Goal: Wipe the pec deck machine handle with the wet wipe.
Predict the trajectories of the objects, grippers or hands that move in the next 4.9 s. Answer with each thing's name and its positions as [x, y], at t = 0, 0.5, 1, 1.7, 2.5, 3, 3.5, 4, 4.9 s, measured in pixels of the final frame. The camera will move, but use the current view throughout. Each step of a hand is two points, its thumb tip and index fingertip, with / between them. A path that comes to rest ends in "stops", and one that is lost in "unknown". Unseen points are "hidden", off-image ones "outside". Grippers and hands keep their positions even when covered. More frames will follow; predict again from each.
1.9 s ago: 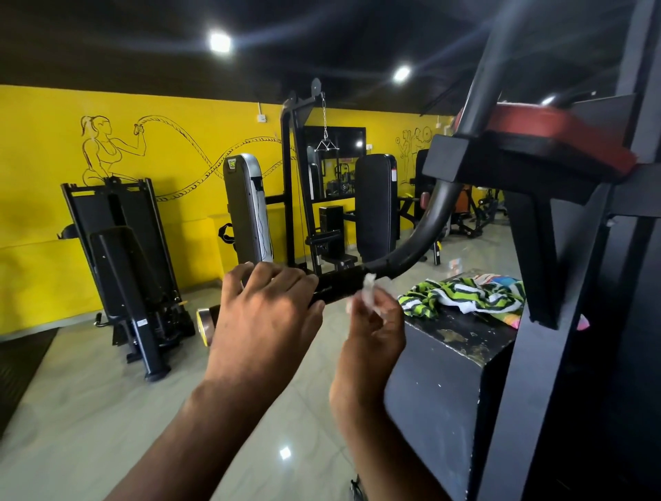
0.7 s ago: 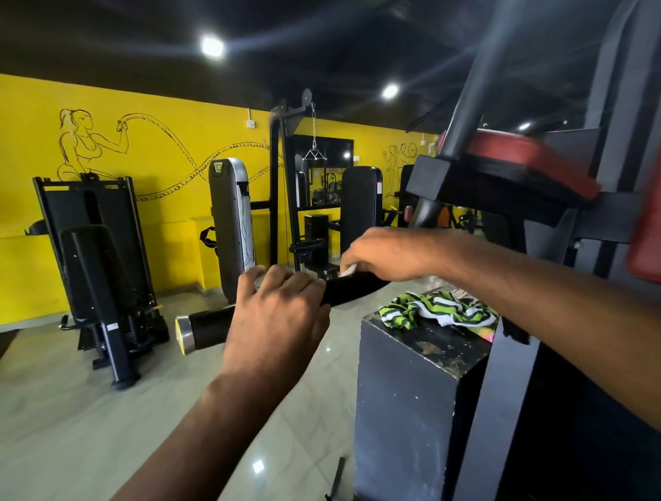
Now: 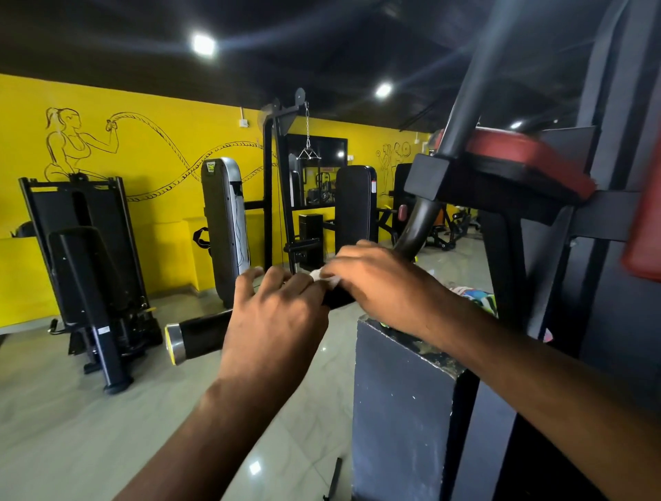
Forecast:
white wet wipe: [324, 278] [340, 315] [357, 270] [369, 277] [365, 259] [392, 262] [376, 295] [384, 251] [411, 233]
left hand: [314, 312]/[310, 294] [324, 312]/[314, 293] [325, 312]/[317, 294] [328, 312]/[321, 292] [335, 308]/[327, 291] [336, 309]/[329, 291] [339, 308]/[331, 288] [342, 307]/[335, 287] [349, 302]/[341, 286]
right hand: [356, 273]/[330, 269] [342, 310]/[344, 299] [344, 286]/[342, 272] [366, 296]/[367, 280] [394, 272]/[375, 260] [402, 277]/[400, 262] [381, 281]/[385, 268] [390, 270]/[386, 251] [412, 264]/[411, 239]

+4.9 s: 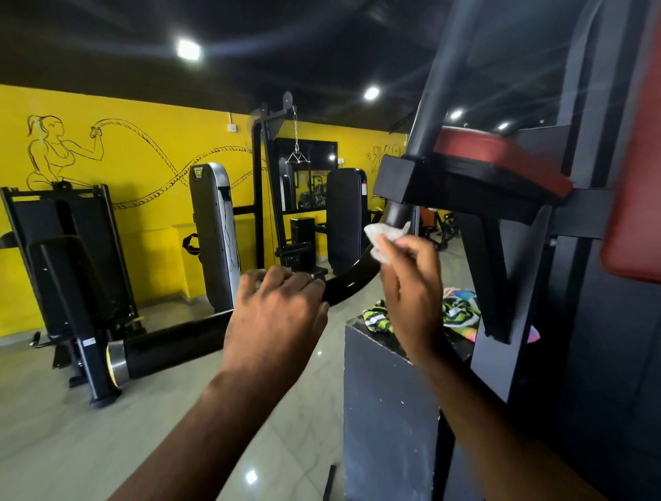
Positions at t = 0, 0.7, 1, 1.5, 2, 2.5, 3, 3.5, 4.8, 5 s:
white wet wipe: [383, 239] [356, 254] [357, 254] [373, 250] [390, 245] [407, 232] [407, 244] [384, 222] [370, 224] [369, 227]
left hand: [319, 312]/[311, 295] [320, 312]/[318, 295] [322, 310]/[320, 295] [325, 306]/[324, 292] [330, 308]/[322, 290] [333, 306]/[326, 288] [336, 306]/[329, 287] [335, 307]/[329, 287] [329, 313]/[328, 288] [323, 312]/[323, 293]
right hand: [385, 270]/[383, 245] [380, 259]/[360, 249] [370, 255]/[355, 249] [379, 260]/[366, 251] [398, 265]/[396, 243] [399, 239]/[399, 218] [401, 245]/[402, 228] [388, 236]/[385, 218] [378, 247]/[372, 223] [379, 249]/[372, 229]

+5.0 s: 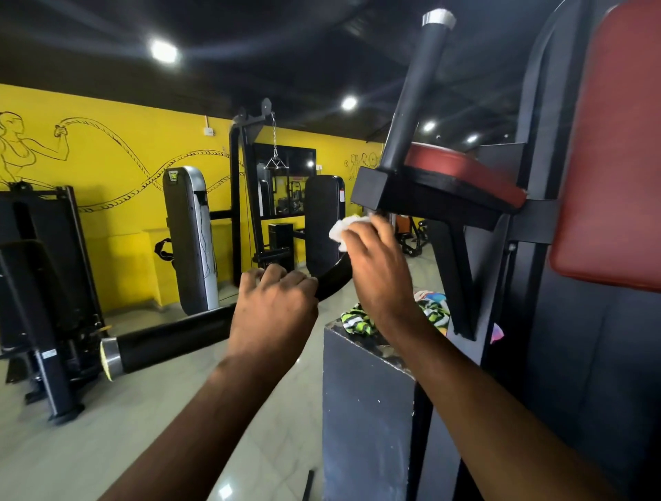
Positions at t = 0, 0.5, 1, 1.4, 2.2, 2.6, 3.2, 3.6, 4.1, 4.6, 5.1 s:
white wet wipe: [346, 229] [372, 227] [376, 153] [376, 147] [416, 151] [372, 148] [377, 129] [425, 124] [437, 91] [399, 115] [392, 110]
left hand: [304, 308]/[304, 291] [330, 266]/[330, 251] [375, 201]/[357, 174] [379, 190]/[363, 172] [377, 199]/[363, 171] [380, 198]/[368, 173] [377, 198]/[364, 173] [376, 198]/[363, 173] [377, 195]/[366, 169] stops
right hand: [355, 250]/[348, 231] [395, 236]/[386, 225] [408, 172]/[382, 157] [406, 155]/[388, 147] [411, 161]/[414, 141] [397, 142]/[383, 143] [395, 127]/[387, 130] [414, 149]/[407, 135] [430, 107]/[428, 99] [415, 146]/[400, 120] [411, 115]/[392, 116]

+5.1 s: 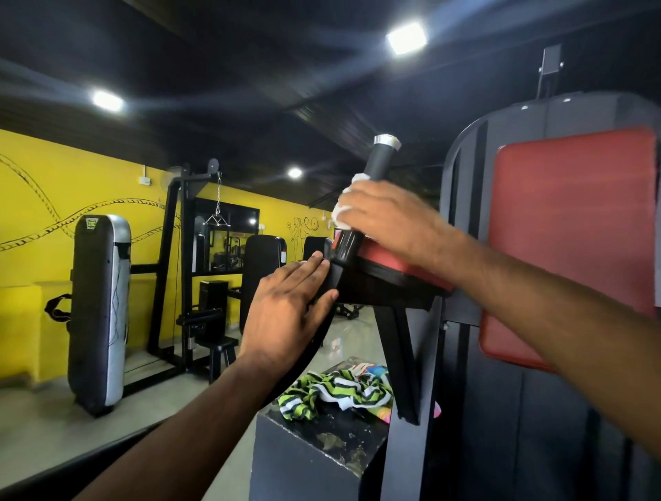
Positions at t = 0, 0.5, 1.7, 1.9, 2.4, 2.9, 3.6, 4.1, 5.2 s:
white wet wipe: [345, 208] [357, 186] [393, 176] [398, 169] [358, 183] [356, 155] [389, 161] [362, 158] [511, 301]
left hand: [330, 290]/[321, 261] [330, 291]/[321, 261] [330, 289]/[323, 260] [328, 292]/[321, 262] [330, 291]/[321, 261] [329, 289]/[321, 259] [330, 291]/[321, 260] [328, 292]/[322, 262] [430, 377]/[431, 349]
right hand: [362, 215]/[345, 212] [374, 210]/[355, 195] [381, 200]/[370, 188] [387, 190]/[388, 177] [373, 203]/[359, 182] [377, 168]/[365, 162] [392, 177]/[394, 157] [377, 173]/[356, 166] [542, 331]/[523, 317]

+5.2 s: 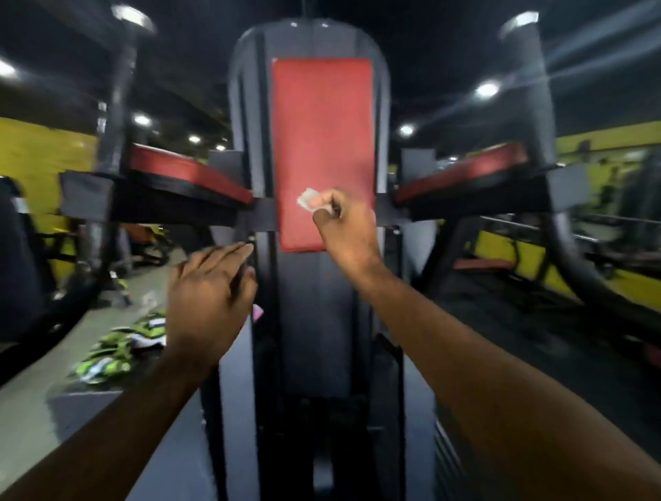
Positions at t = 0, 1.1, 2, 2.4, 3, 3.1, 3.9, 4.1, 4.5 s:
white wet wipe: [311, 200] [614, 230] [598, 272] [624, 224] [605, 252] [600, 248] [594, 323] [585, 313] [593, 265]
left hand: [260, 273]/[258, 253] [578, 206]/[579, 168] [589, 206]/[604, 183] [590, 208]/[604, 187] [592, 208]/[608, 186] [591, 209]/[608, 187] [595, 212]/[612, 185] [593, 216]/[608, 191] [596, 217]/[615, 190]
right hand: [332, 219]/[320, 211] [628, 283]/[629, 247] [638, 285]/[617, 257] [621, 241]/[605, 242] [630, 297]/[616, 263] [629, 296]/[619, 268] [615, 362]/[600, 338] [575, 318]/[580, 302] [580, 264]/[587, 245]

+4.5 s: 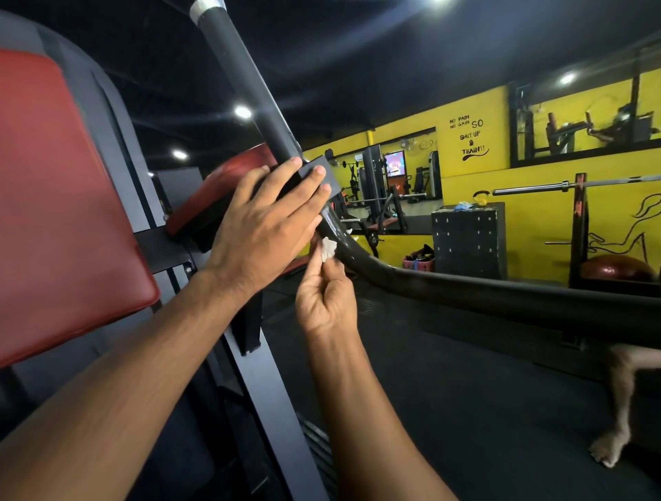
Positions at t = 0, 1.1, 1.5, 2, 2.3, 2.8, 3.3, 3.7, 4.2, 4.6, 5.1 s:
white wet wipe: [328, 249] [347, 243] [353, 244] [362, 244] [351, 284] [355, 280] [375, 297] [361, 296] [382, 274] [371, 269] [418, 269]
left hand: [312, 206]/[316, 178] [319, 217]/[320, 185] [331, 241]/[330, 214] [333, 245]/[332, 214] [333, 245]/[333, 216] [334, 248]/[336, 219] [338, 253]/[340, 228] [342, 258]/[343, 230] [341, 256]/[343, 228] [348, 260]/[348, 232] [356, 271]/[351, 241]
right hand: [319, 251]/[318, 232] [364, 246]/[360, 237] [378, 253]/[377, 254] [373, 248]/[374, 250] [386, 294]/[374, 292] [342, 276]/[339, 263] [384, 297]/[384, 282] [379, 315]/[372, 298] [404, 301]/[402, 287] [387, 266]/[379, 255] [426, 269]/[414, 274]

